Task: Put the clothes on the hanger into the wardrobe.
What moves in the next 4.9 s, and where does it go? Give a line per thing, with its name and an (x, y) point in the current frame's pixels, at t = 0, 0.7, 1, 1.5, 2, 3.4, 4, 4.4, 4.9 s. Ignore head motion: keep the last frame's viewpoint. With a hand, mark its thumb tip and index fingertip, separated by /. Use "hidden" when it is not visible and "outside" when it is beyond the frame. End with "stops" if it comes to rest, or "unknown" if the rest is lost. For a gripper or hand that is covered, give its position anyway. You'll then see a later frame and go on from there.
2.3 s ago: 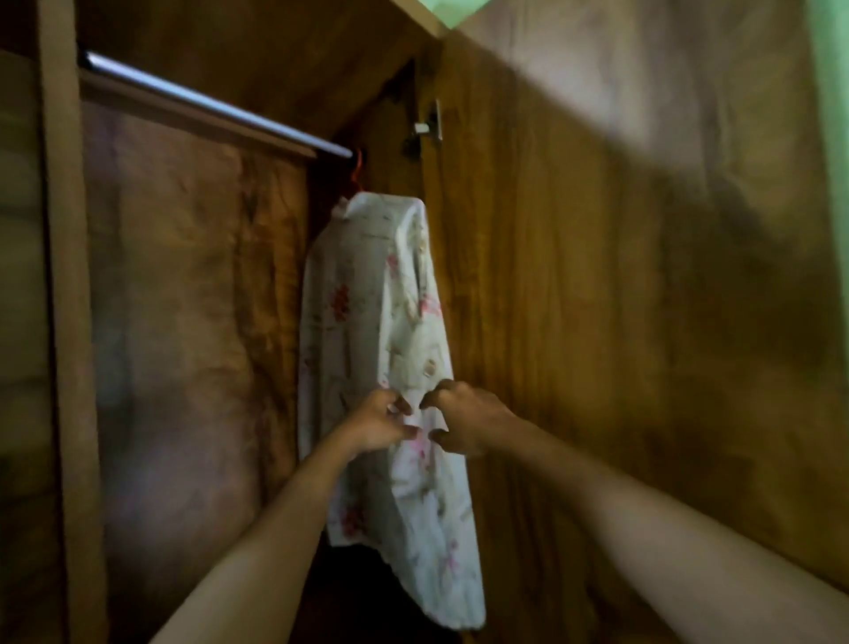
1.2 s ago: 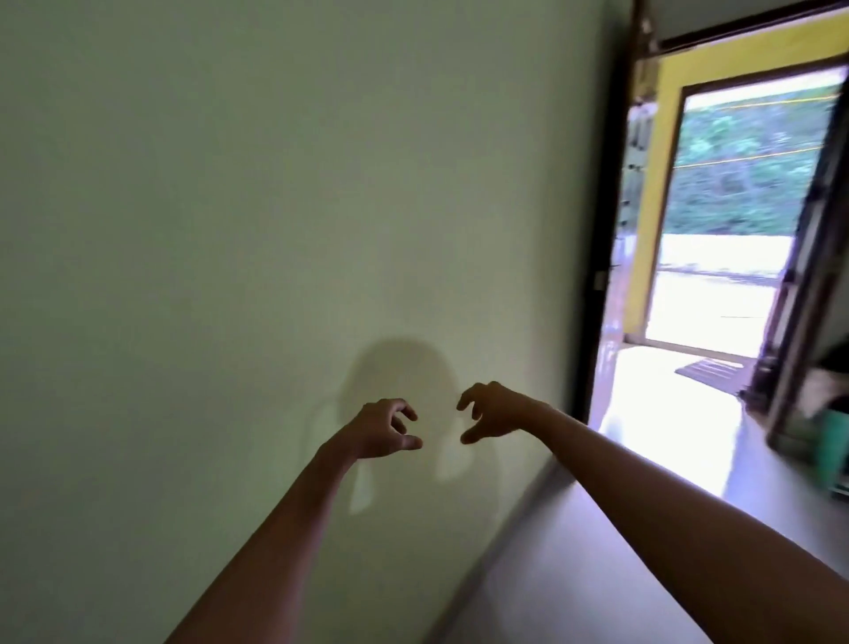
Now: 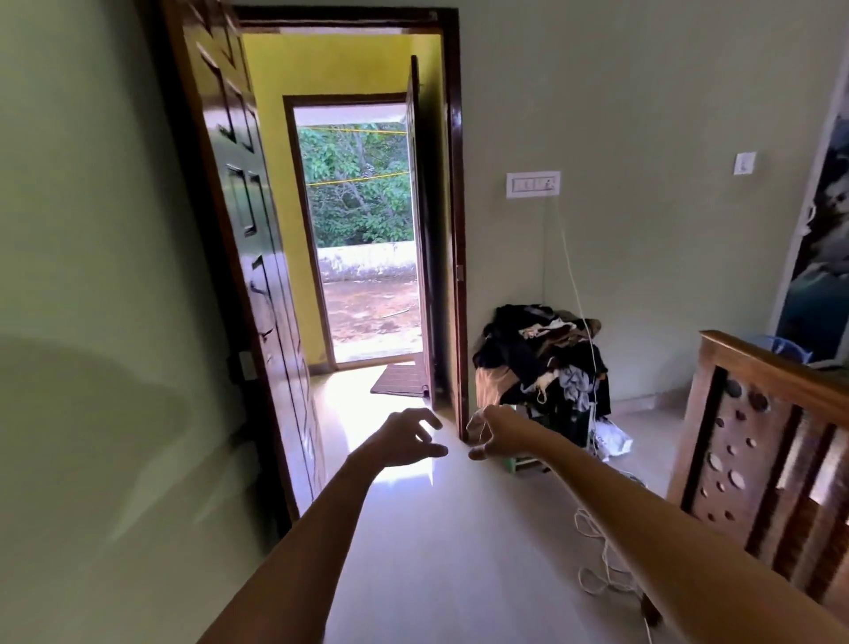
left hand: (444, 452)/(434, 433) (533, 335)/(532, 328) (572, 323)/(573, 318) (627, 299)/(627, 296) (687, 286)/(693, 284) outside outside outside outside
right hand: (469, 458)/(472, 432) (544, 342)/(549, 334) (585, 329)/(591, 323) (636, 307)/(643, 302) (697, 293)/(708, 291) outside outside outside outside

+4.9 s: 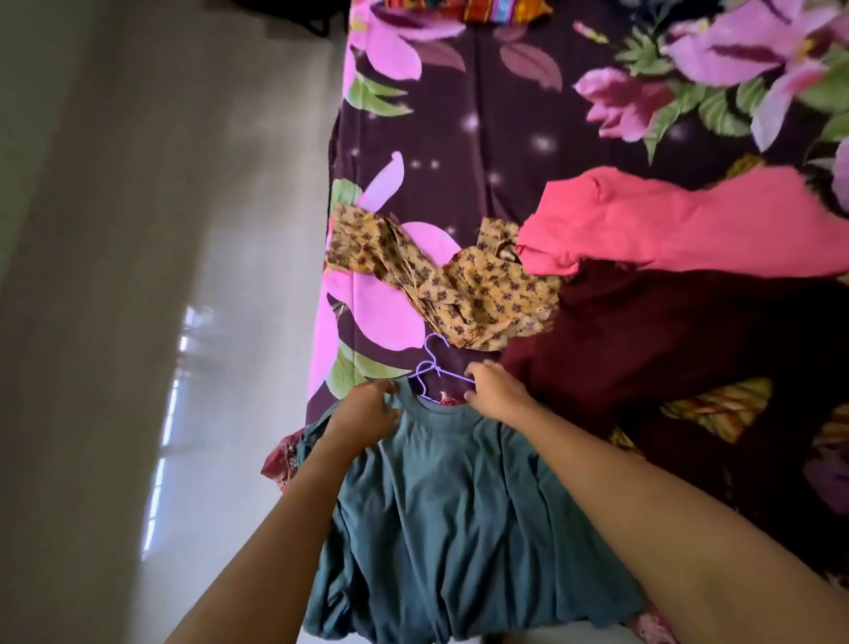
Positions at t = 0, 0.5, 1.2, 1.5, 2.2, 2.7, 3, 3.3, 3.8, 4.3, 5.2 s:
dark green T-shirt on purple hanger: (451, 518) (441, 530) (463, 607) outside hidden hidden hidden hidden hidden hidden hidden
left hand: (394, 408)/(391, 387) (396, 395)/(392, 378) (411, 515)/(421, 494) unknown
right hand: (466, 392)/(468, 376) (472, 382)/(467, 381) (549, 484)/(535, 466) unknown

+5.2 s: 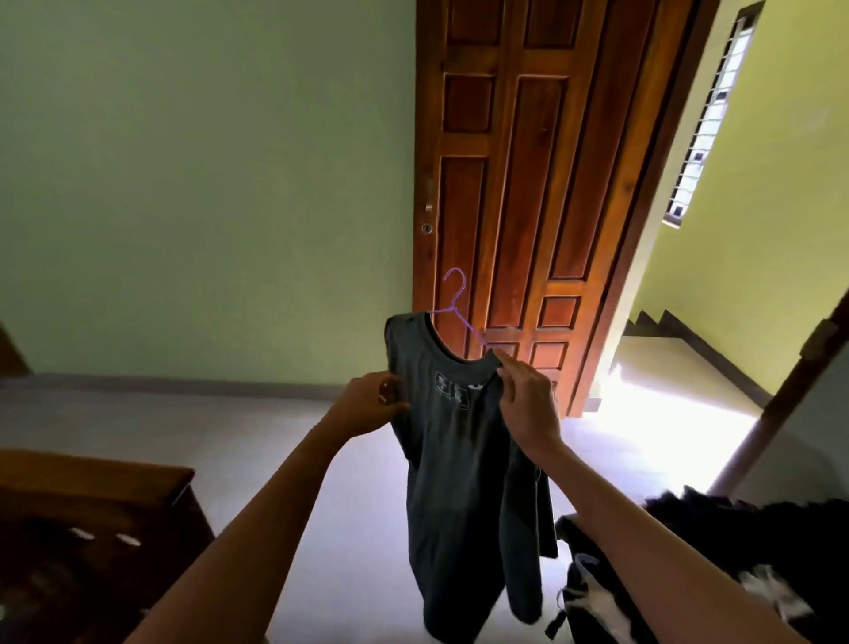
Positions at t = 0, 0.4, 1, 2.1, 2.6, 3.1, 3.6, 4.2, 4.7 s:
dark green T-shirt on purple hanger: (464, 471) (462, 412) (350, 317) (112, 245) (126, 294) (246, 309) (281, 280) (194, 231) (101, 217)
left hand: (408, 405)/(398, 387) (410, 350)/(403, 338) (320, 276)/(317, 268) (68, 234)/(55, 230) (57, 258)/(39, 253) (188, 269)/(169, 265) (223, 244)/(208, 241) (136, 205)/(124, 202) (52, 195)/(40, 192)
right hand: (507, 376)/(499, 345) (487, 337)/(478, 313) (366, 264)/(354, 250) (117, 203)/(107, 197) (118, 228)/(105, 219) (227, 236)/(212, 226) (268, 218)/(254, 209) (185, 186)/(172, 175) (93, 177)/(79, 168)

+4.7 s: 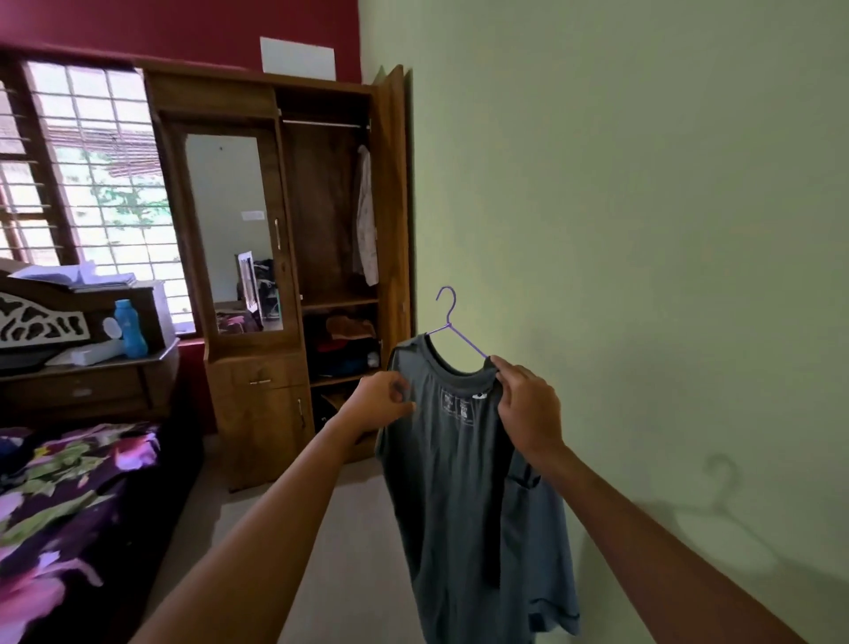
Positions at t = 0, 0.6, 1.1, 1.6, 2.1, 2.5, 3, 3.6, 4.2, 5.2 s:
dark green T-shirt on purple hanger: (471, 491) (368, 327) (350, 278) (352, 232) (353, 197) (356, 189) (355, 195) (339, 204) (327, 213) hidden
left hand: (416, 408)/(409, 391) (357, 307)/(354, 300) (343, 265)/(340, 259) (340, 215)/(337, 209) (340, 179)/(337, 174) (346, 176)/(343, 170) (354, 183)/(352, 177) (353, 224)/(351, 219) (373, 280)/(380, 276) (451, 475)/(485, 485)
right hand: (507, 384)/(494, 356) (400, 297)/(395, 286) (373, 248)/(371, 242) (363, 191)/(360, 185) (357, 150)/(356, 146) (357, 144)/(357, 142) (360, 162)/(360, 153) (359, 226)/(363, 219) (380, 284)/(387, 281) (441, 518)/(479, 539)

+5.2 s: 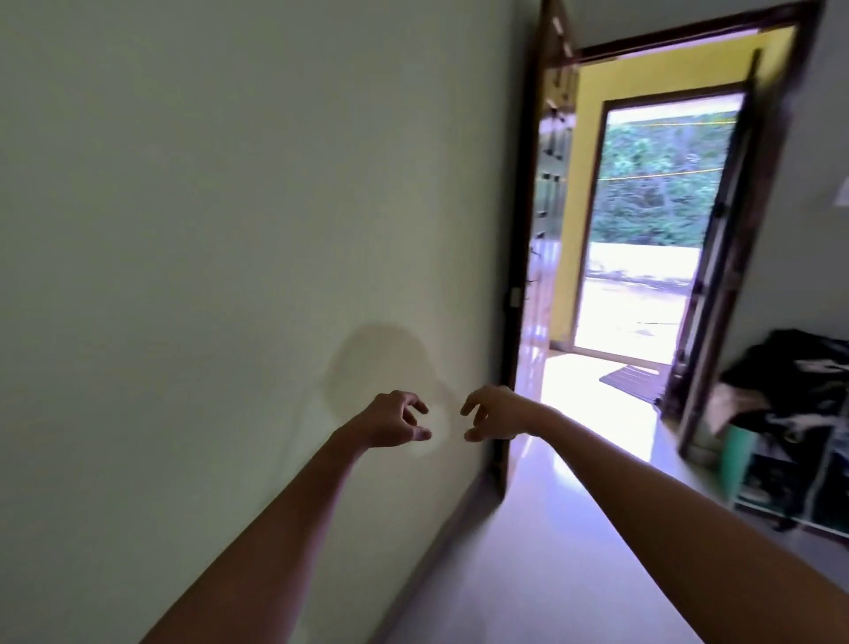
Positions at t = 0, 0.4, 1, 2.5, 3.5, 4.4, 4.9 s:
left hand: (432, 435)/(428, 415) (505, 370)/(505, 360) (554, 337)/(556, 332) outside outside unknown
right hand: (464, 437)/(464, 414) (543, 383)/(545, 373) (571, 350)/(578, 344) outside outside unknown

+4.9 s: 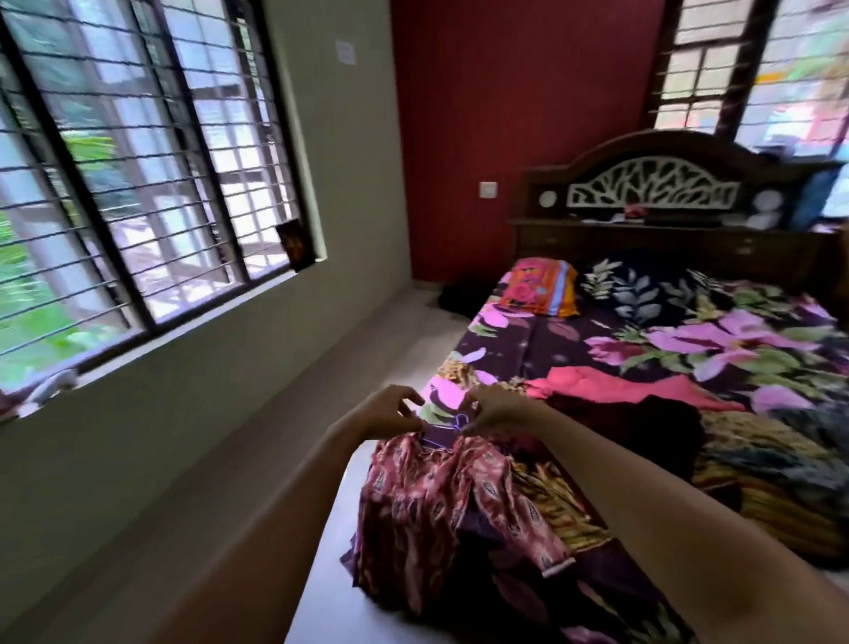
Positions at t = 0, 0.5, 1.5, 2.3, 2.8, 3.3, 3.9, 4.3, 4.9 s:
red paisley top on purple hanger: (431, 505) (431, 505) (441, 498) (420, 458) (406, 485) (503, 511) (658, 561) (621, 607) (550, 640)
left hand: (423, 427)/(419, 406) (440, 390)/(440, 380) (440, 425)/(440, 422) (382, 393)/(393, 395) (353, 367)/(375, 365) (473, 334)/(464, 343) (588, 482)/(602, 465) (521, 494)/(500, 502) (440, 405)/(429, 415)
right hand: (462, 430)/(465, 410) (471, 410)/(476, 405) (479, 436)/(475, 433) (486, 429)/(475, 411) (478, 378)/(488, 361) (579, 280)/(603, 270) (656, 260)/(670, 257) (733, 303)/(749, 296) (704, 385)/(715, 362)

